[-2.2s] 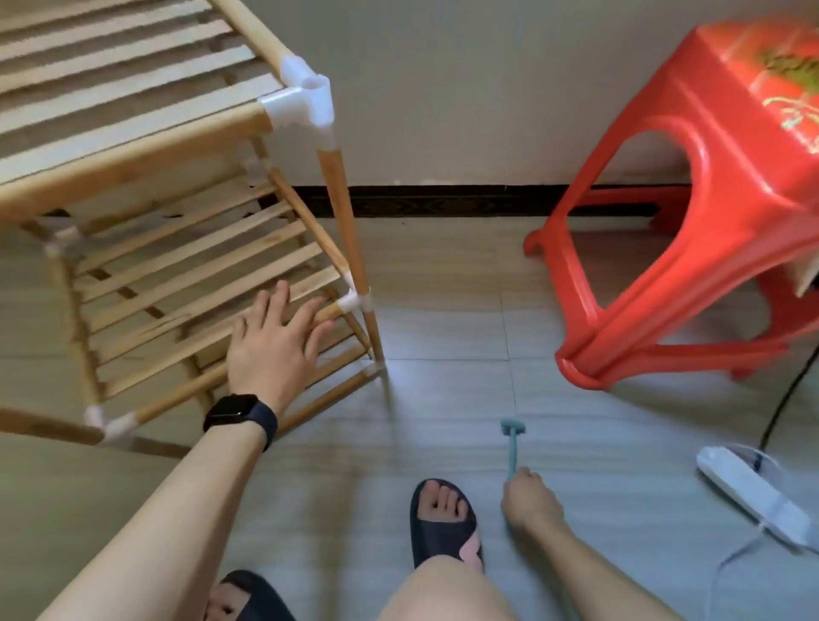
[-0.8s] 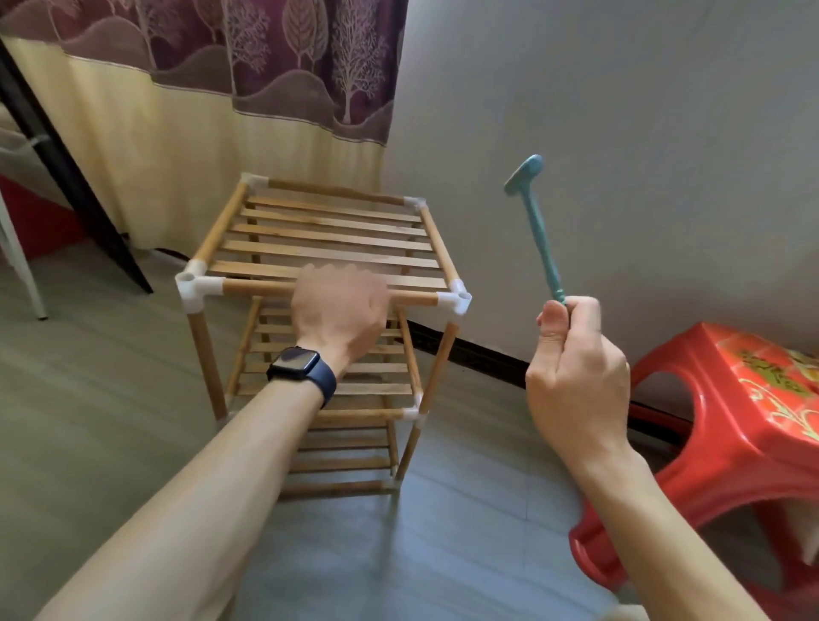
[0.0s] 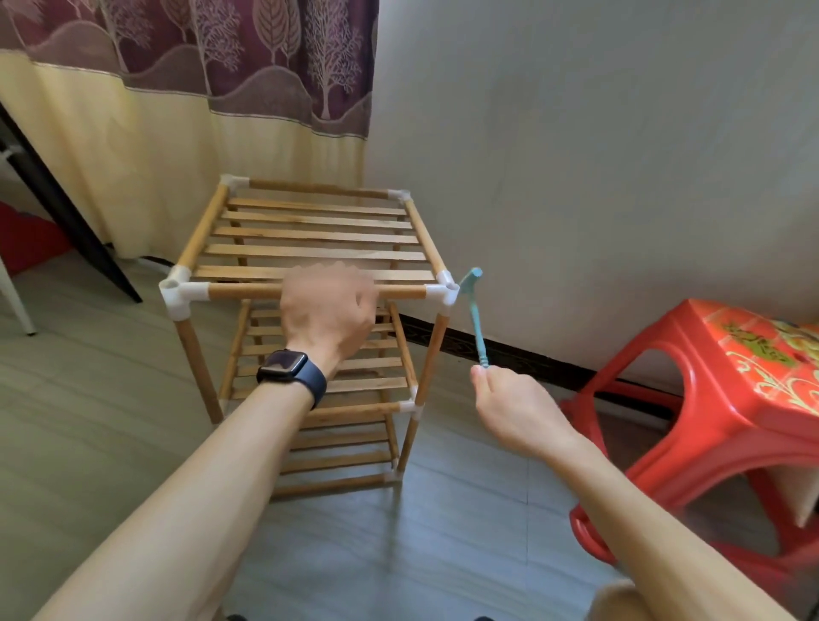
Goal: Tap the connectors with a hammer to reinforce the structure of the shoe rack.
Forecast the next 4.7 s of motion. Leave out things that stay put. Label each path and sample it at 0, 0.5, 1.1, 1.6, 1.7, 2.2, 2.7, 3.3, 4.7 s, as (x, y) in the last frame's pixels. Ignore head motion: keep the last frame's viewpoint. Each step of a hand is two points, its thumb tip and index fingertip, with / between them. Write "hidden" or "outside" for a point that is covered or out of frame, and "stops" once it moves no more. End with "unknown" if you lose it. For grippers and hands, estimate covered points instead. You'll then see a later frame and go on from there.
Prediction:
small teal hammer: (477, 327) (393, 287) (263, 297) (287, 299) (312, 207) (323, 307) (313, 333) (283, 302) (347, 268)
wooden shoe rack: (320, 335) (328, 343) (321, 340) (331, 350) (324, 350) (332, 349) (333, 353) (323, 350) (348, 369)
left hand: (365, 276)/(349, 288) (234, 270)/(189, 235) (253, 349)/(262, 352) (277, 356)/(281, 365) (273, 354)/(279, 361) (279, 356)/(283, 358) (281, 359)/(283, 360) (270, 335)/(280, 330) (272, 259)/(254, 267)
right hand: (479, 357)/(484, 397) (419, 326)/(416, 375) (300, 309)/(337, 366) (345, 307)/(353, 379) (353, 284)/(345, 361) (364, 326)/(372, 380) (333, 352)/(350, 407) (317, 320)/(333, 372) (393, 294)/(373, 345)

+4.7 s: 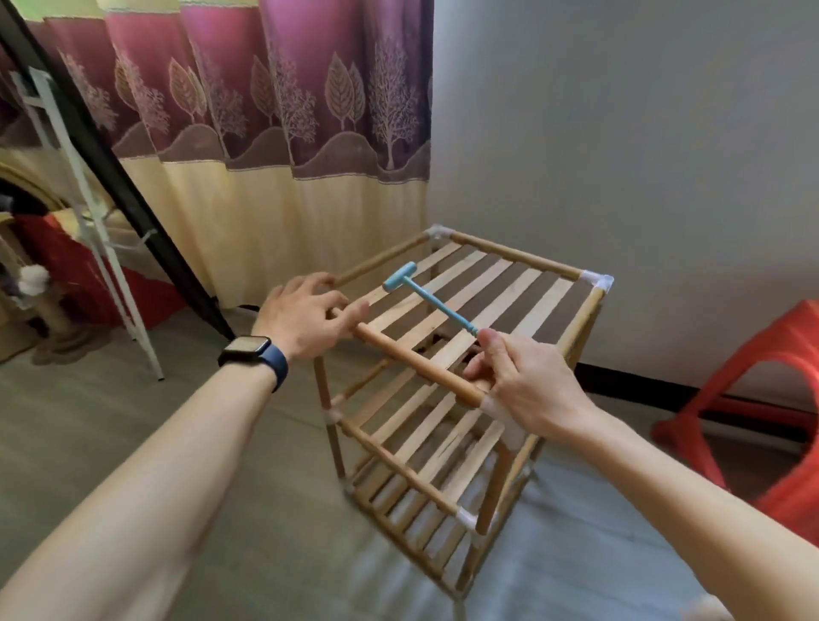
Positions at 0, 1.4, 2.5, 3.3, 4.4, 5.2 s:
small teal hammer: (439, 305) (470, 337) (474, 345) (484, 300) (554, 222) (527, 389)
wooden shoe rack: (442, 397) (436, 364) (435, 369) (440, 361) (401, 368) (398, 369)
left hand: (370, 302)/(351, 309) (426, 352)/(424, 362) (424, 357)/(426, 368) (390, 320)/(391, 304) (466, 340)/(445, 289) (451, 359)/(451, 289)
right hand: (484, 325)/(468, 374) (509, 357)/(523, 396) (511, 367)/(524, 399) (509, 319)/(493, 355) (604, 251)/(610, 299) (557, 379)/(568, 412)

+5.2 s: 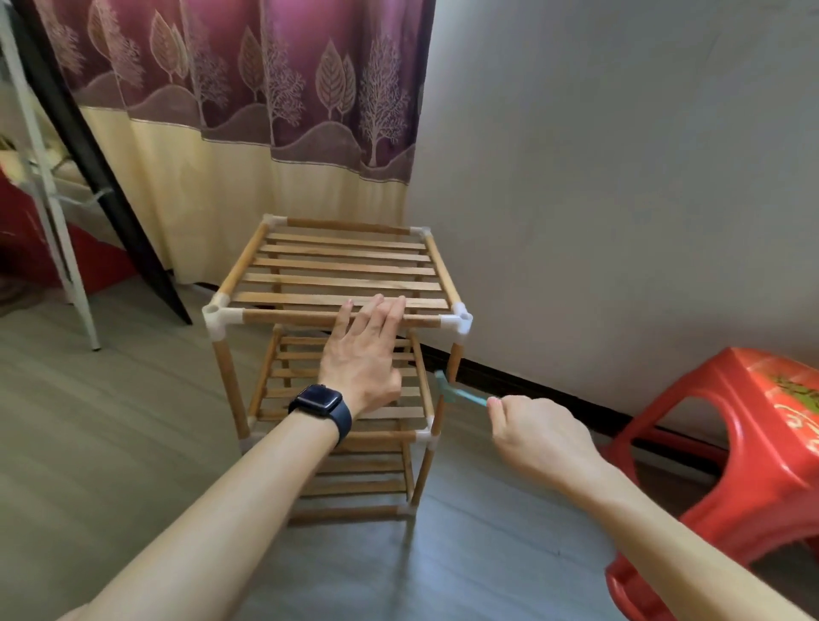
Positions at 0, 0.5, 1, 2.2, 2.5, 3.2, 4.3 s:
small teal hammer: (466, 397) (404, 325) (357, 343) (398, 245) (408, 336) (479, 314) (514, 347)
wooden shoe rack: (343, 365) (346, 370) (365, 374) (365, 367) (371, 370) (395, 365) (381, 366)
left hand: (398, 361)/(406, 291) (226, 332)/(231, 320) (314, 353)/(322, 350) (330, 347)/(338, 350) (334, 353)/(333, 345) (408, 364)/(393, 330) (432, 354)/(424, 298)
right hand: (496, 390)/(501, 423) (431, 356)/(423, 391) (394, 370)/(397, 414) (435, 293)/(433, 330) (427, 372)/(437, 407) (492, 350)/(485, 395) (533, 379)/(538, 414)

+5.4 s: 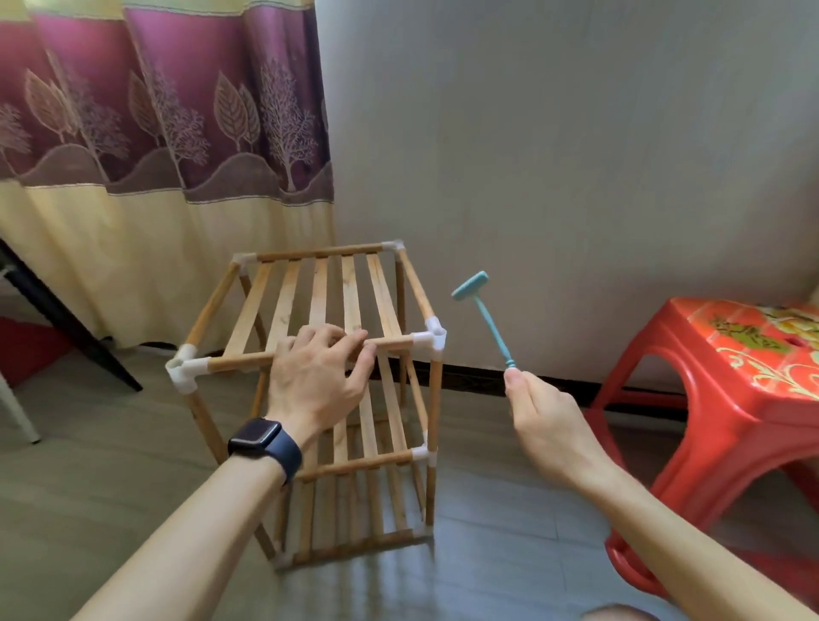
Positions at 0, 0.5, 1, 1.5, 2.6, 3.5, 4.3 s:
small teal hammer: (494, 329) (477, 370) (564, 369) (483, 392) (455, 456) (492, 455) (476, 419)
wooden shoe rack: (330, 397) (350, 385) (352, 386) (352, 386) (372, 380) (370, 376) (351, 388)
left hand: (370, 346)/(361, 328) (389, 310)/(388, 294) (388, 313)/(389, 297) (391, 309)/(387, 297) (450, 317)/(442, 297) (451, 317)/(444, 300) (438, 297)/(420, 266)
right hand: (507, 367)/(516, 410) (495, 404)/(502, 440) (516, 381)/(511, 408) (489, 425)/(493, 452) (459, 484)/(447, 508) (494, 486)/(474, 503) (476, 442)/(472, 469)

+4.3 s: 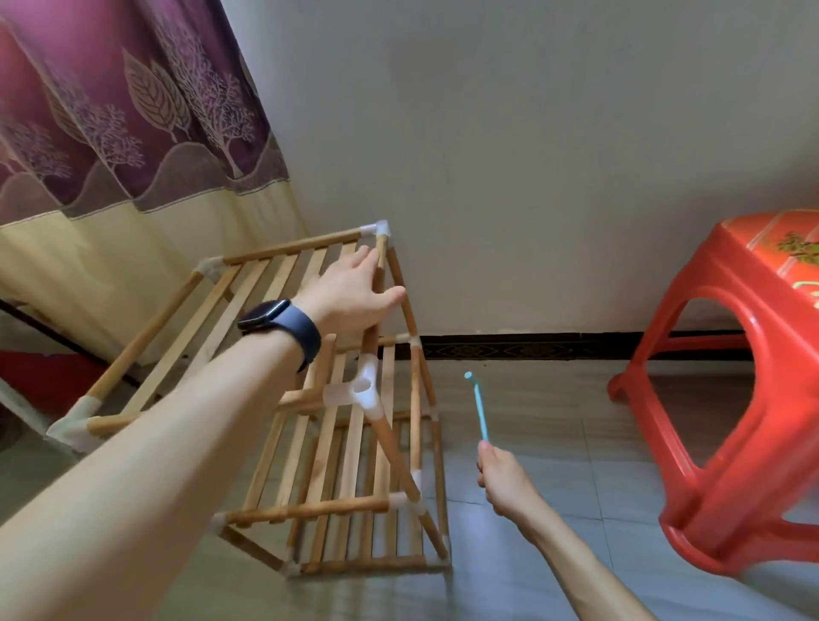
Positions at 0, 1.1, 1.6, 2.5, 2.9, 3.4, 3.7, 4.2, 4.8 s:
small teal hammer: (481, 411) (508, 335) (456, 347) (464, 512) (448, 495) (456, 441) (443, 447) (482, 534) (442, 499)
wooden shoe rack: (314, 410) (320, 385) (318, 383) (294, 439) (278, 440) (280, 438) (277, 433) (283, 439) (271, 445)
left hand: (401, 282)/(378, 245) (390, 273)/(382, 235) (397, 269)/(388, 234) (348, 367)/(340, 322) (342, 391)/(331, 336) (348, 388)/(332, 337) (346, 389)/(330, 337) (414, 348)/(373, 354) (305, 403)/(318, 368)
right hand: (484, 438)/(481, 472) (479, 349)/(456, 359) (463, 362)/(453, 372) (502, 557)/(521, 587) (476, 527)/(496, 554) (478, 508)/(489, 535) (465, 513)/(478, 541) (514, 566)/(540, 595) (477, 536)/(503, 562)

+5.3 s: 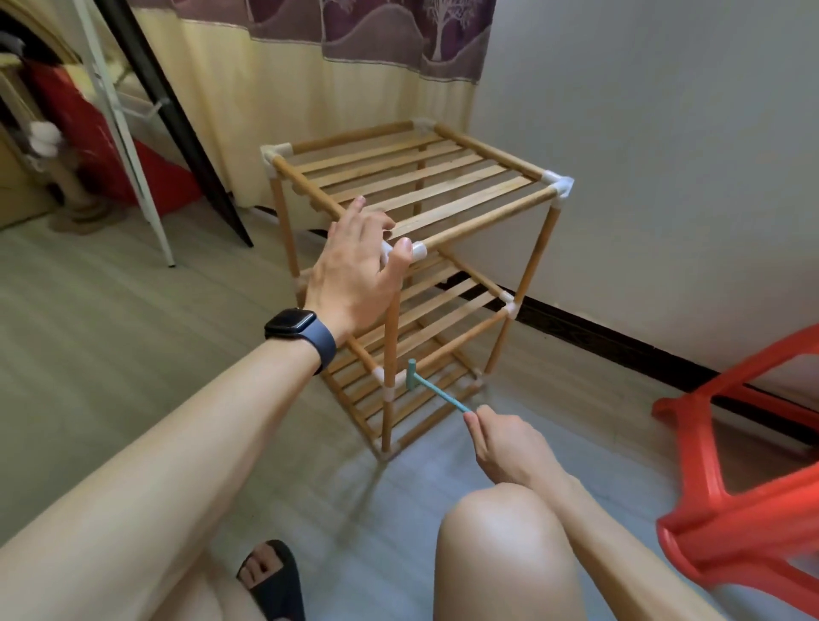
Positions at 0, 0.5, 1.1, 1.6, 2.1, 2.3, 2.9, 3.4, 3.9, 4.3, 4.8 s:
small teal hammer: (439, 392) (473, 332) (447, 371) (496, 365) (536, 317) (493, 358) (484, 386) (489, 396) (451, 350) (476, 318) (449, 375)
wooden shoe rack: (407, 288) (405, 286) (400, 286) (388, 284) (388, 275) (388, 273) (389, 279) (395, 282) (405, 275) stops
left hand: (401, 237)/(392, 230) (399, 239)/(391, 234) (355, 237)/(360, 235) (422, 230)/(413, 206) (453, 231)/(432, 228) (453, 230)/(431, 224) (457, 219)/(437, 236) (345, 198)/(338, 186) (451, 210)/(438, 222) (449, 205)/(439, 223) (438, 223)/(436, 218)
right hand: (466, 408)/(482, 430) (467, 381)/(470, 402) (468, 397)/(480, 421) (517, 393)/(522, 418) (545, 360)/(537, 382) (512, 381)/(514, 401) (503, 407)/(507, 434) (510, 424)/(522, 450) (478, 374)/(490, 397) (479, 368)/(483, 389) (469, 402)/(481, 422)

